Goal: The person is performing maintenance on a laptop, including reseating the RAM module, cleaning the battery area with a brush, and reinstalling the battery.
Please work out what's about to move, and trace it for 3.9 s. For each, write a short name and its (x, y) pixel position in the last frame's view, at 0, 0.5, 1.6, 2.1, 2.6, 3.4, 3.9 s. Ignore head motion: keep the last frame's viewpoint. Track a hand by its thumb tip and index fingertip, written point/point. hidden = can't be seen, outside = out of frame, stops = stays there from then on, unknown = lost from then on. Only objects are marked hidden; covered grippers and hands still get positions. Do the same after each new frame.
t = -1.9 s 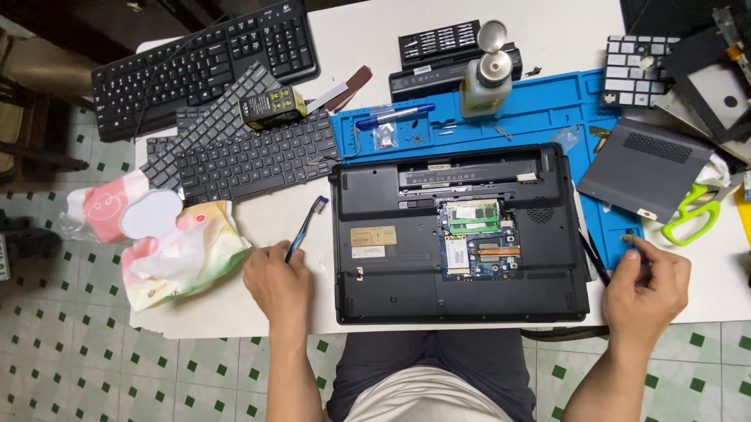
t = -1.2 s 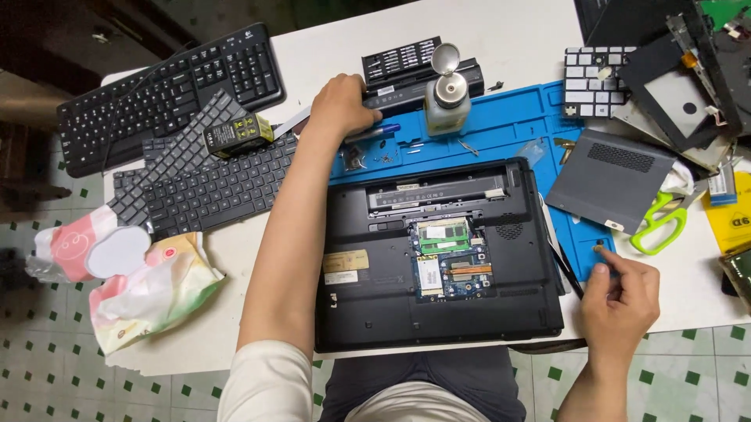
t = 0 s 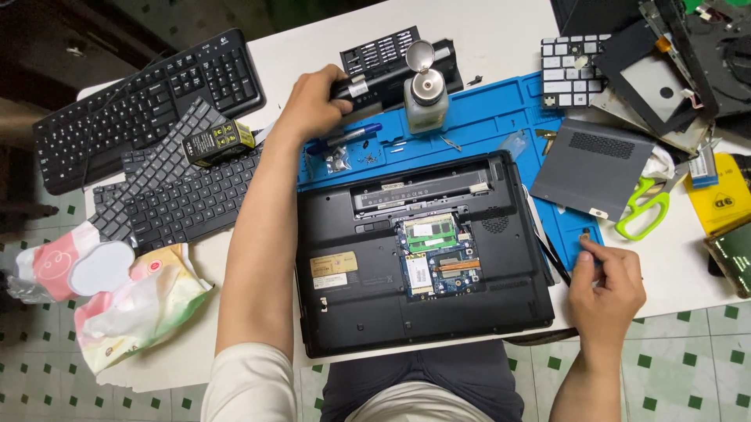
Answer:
black laptop battery: (391, 77) (274, 101) (464, 289) (444, 273) (453, 277) (452, 291) (413, 279)
left hand: (345, 107)/(346, 83) (261, 156)/(239, 127) (402, 323)/(392, 276) (384, 275)/(376, 266) (410, 295)/(391, 270) (366, 261)/(419, 276) (348, 276)/(387, 268)
right hand: (587, 253)/(585, 240) (627, 291)/(624, 277) (521, 299)/(538, 242) (524, 258)/(526, 236) (479, 280)/(519, 234) (560, 269)/(517, 235) (560, 272)/(571, 253)

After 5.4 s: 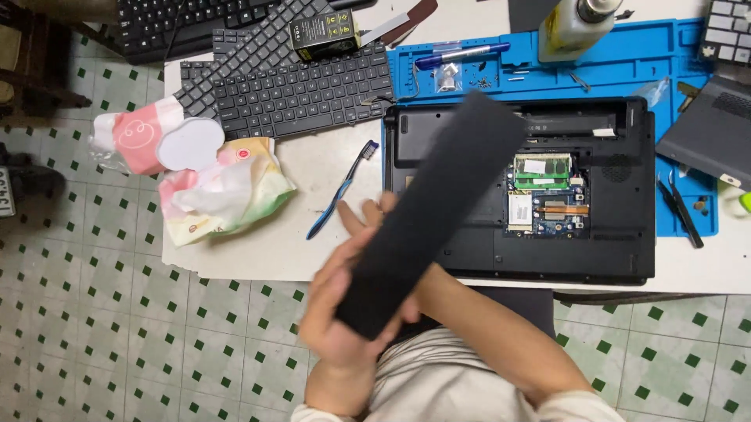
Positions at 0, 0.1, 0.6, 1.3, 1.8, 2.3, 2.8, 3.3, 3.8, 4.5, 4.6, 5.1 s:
black laptop battery: (429, 213) (378, 225) (234, 252) (240, 250) (255, 244) (374, 188) (286, 131) (250, 156) (410, 180) (689, 235) (697, 240) (717, 242)
blue and white toothbrush: (343, 189) (343, 189) (357, 168) (354, 228) (330, 231) (348, 237) (370, 246) (357, 256) (576, 224) (659, 299) (738, 281) (732, 293)
left hand: (343, 275)/(377, 230) (295, 295)/(329, 242) (185, 346)/(193, 298) (189, 337)/(199, 291) (201, 326)/(215, 279) (315, 251)/(334, 207) (272, 203)/(266, 158) (246, 221)/(243, 190) (365, 223)/(379, 188) (610, 232)/(636, 218) (622, 237)/(644, 222) (647, 237)/(668, 223)
right hand: (409, 221)/(408, 211) (372, 206)/(368, 199) (358, 192)/(358, 175) (367, 258)/(362, 232) (341, 252)/(334, 228) (391, 265)/(368, 251) (390, 260)/(375, 252) (379, 274)/(365, 263) (574, 268)/(584, 244) (676, 324)/(663, 326) (733, 303)/(741, 292) (745, 327)/(736, 318)

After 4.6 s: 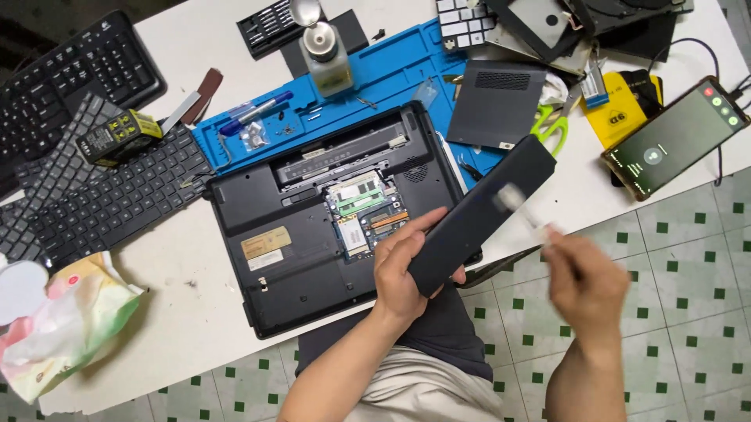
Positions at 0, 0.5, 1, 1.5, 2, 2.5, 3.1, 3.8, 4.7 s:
black laptop battery: (481, 215) (499, 209) (507, 219) (501, 220) (506, 240) (490, 240) (497, 244) (456, 217) (422, 226)
blue and white toothbrush: (542, 230) (548, 239) (501, 273) (606, 211) (610, 193) (611, 208) (609, 203) (574, 194) (551, 196)
left hand: (420, 235)/(446, 211) (441, 227)/(465, 204) (451, 234)/(473, 211) (444, 236)/(468, 214) (441, 247)/(472, 232) (414, 222)/(442, 235) (462, 263)/(482, 255) (386, 236)/(383, 218) (361, 254)/(367, 259)
right hand: (547, 249)/(548, 238) (568, 265)/(558, 260) (521, 288)/(518, 303) (603, 234)/(611, 220) (602, 219)/(574, 188) (586, 203)/(571, 216) (590, 198)/(571, 210) (552, 207)/(531, 188) (510, 211)/(498, 176)

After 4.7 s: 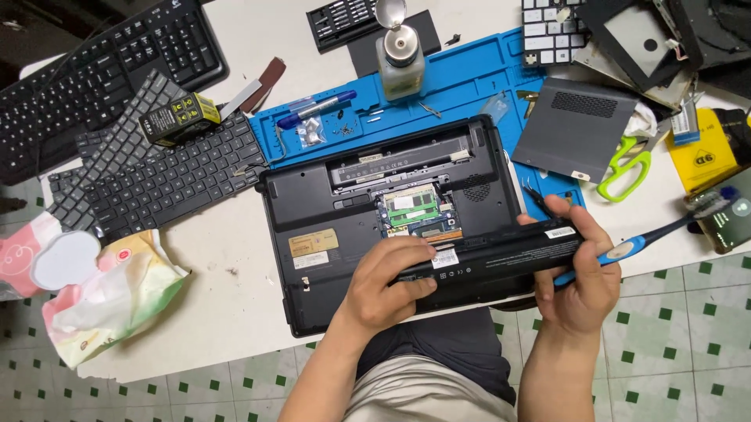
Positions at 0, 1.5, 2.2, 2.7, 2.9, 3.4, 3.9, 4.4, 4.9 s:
black laptop battery: (490, 254) (397, 160) (405, 158) (380, 140) (301, 131) (245, 171) (275, 203) (315, 214) (401, 226)
blue and white toothbrush: (640, 243) (482, 111) (498, 112) (561, 124) (586, 132) (571, 105) (556, 199) (541, 208) (531, 212)
left hand: (426, 277)/(430, 282) (347, 171)/(338, 159) (351, 174)/(339, 163) (291, 122)/(289, 110) (196, 123)/(200, 119) (138, 179)/(139, 170) (171, 239)/(180, 226) (215, 245)/(224, 231) (312, 180)/(324, 169)
right hand: (588, 250)/(577, 211) (467, 131)/(462, 125) (471, 136)/(473, 128) (495, 150)/(498, 139) (541, 125)/(539, 126) (559, 120)/(556, 109) (551, 217)/(561, 195) (548, 222)/(556, 205) (455, 239)/(448, 216)

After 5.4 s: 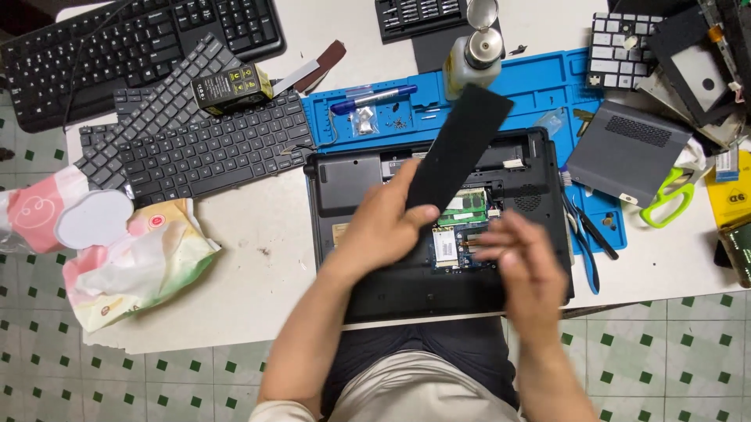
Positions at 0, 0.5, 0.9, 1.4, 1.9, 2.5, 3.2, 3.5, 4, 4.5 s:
black laptop battery: (455, 152) (482, 142) (478, 145) (495, 129) (535, 129) (480, 108) (460, 153) (447, 161) (443, 165) (449, 161)
left hand: (432, 212)/(432, 170) (439, 151)/(450, 132) (421, 143)/(439, 123) (419, 108)/(424, 95) (436, 150)/(452, 129) (500, 205)/(460, 166) (524, 275)/(533, 281) (377, 149)/(386, 127) (393, 159)/(394, 151) (408, 174)/(395, 146)
right hand: (507, 253)/(504, 215) (527, 153)/(526, 123) (536, 135)/(531, 126) (553, 139)/(560, 126) (587, 122)/(604, 103) (492, 122)/(479, 109) (482, 148)/(463, 130) (473, 159)/(456, 143) (467, 160)/(461, 149) (476, 160)/(469, 135)

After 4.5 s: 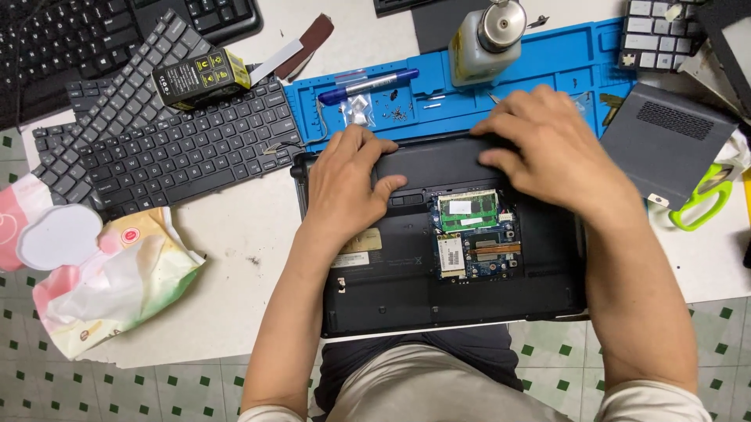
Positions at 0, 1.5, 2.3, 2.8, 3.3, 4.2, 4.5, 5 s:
black laptop battery: (452, 163) (465, 160) stops
blue and white toothbrush: (602, 241) (602, 241) (602, 241) (602, 241) (602, 241) (602, 241) (602, 241) (600, 224)
left hand: (405, 178)/(390, 146) (374, 139)/(357, 156) (397, 149)/(369, 148) (396, 148)/(371, 144) (406, 189)/(385, 144) (417, 200)/(375, 142) (411, 200)/(377, 144) (407, 195)/(375, 142)
right hand: (483, 161)/(476, 131) (535, 143)/(533, 115) (530, 133)/(525, 127) (529, 131)/(525, 124) (525, 173)/(521, 128) (522, 177)/(518, 126) (534, 170)/(538, 108) (602, 227)/(614, 215)

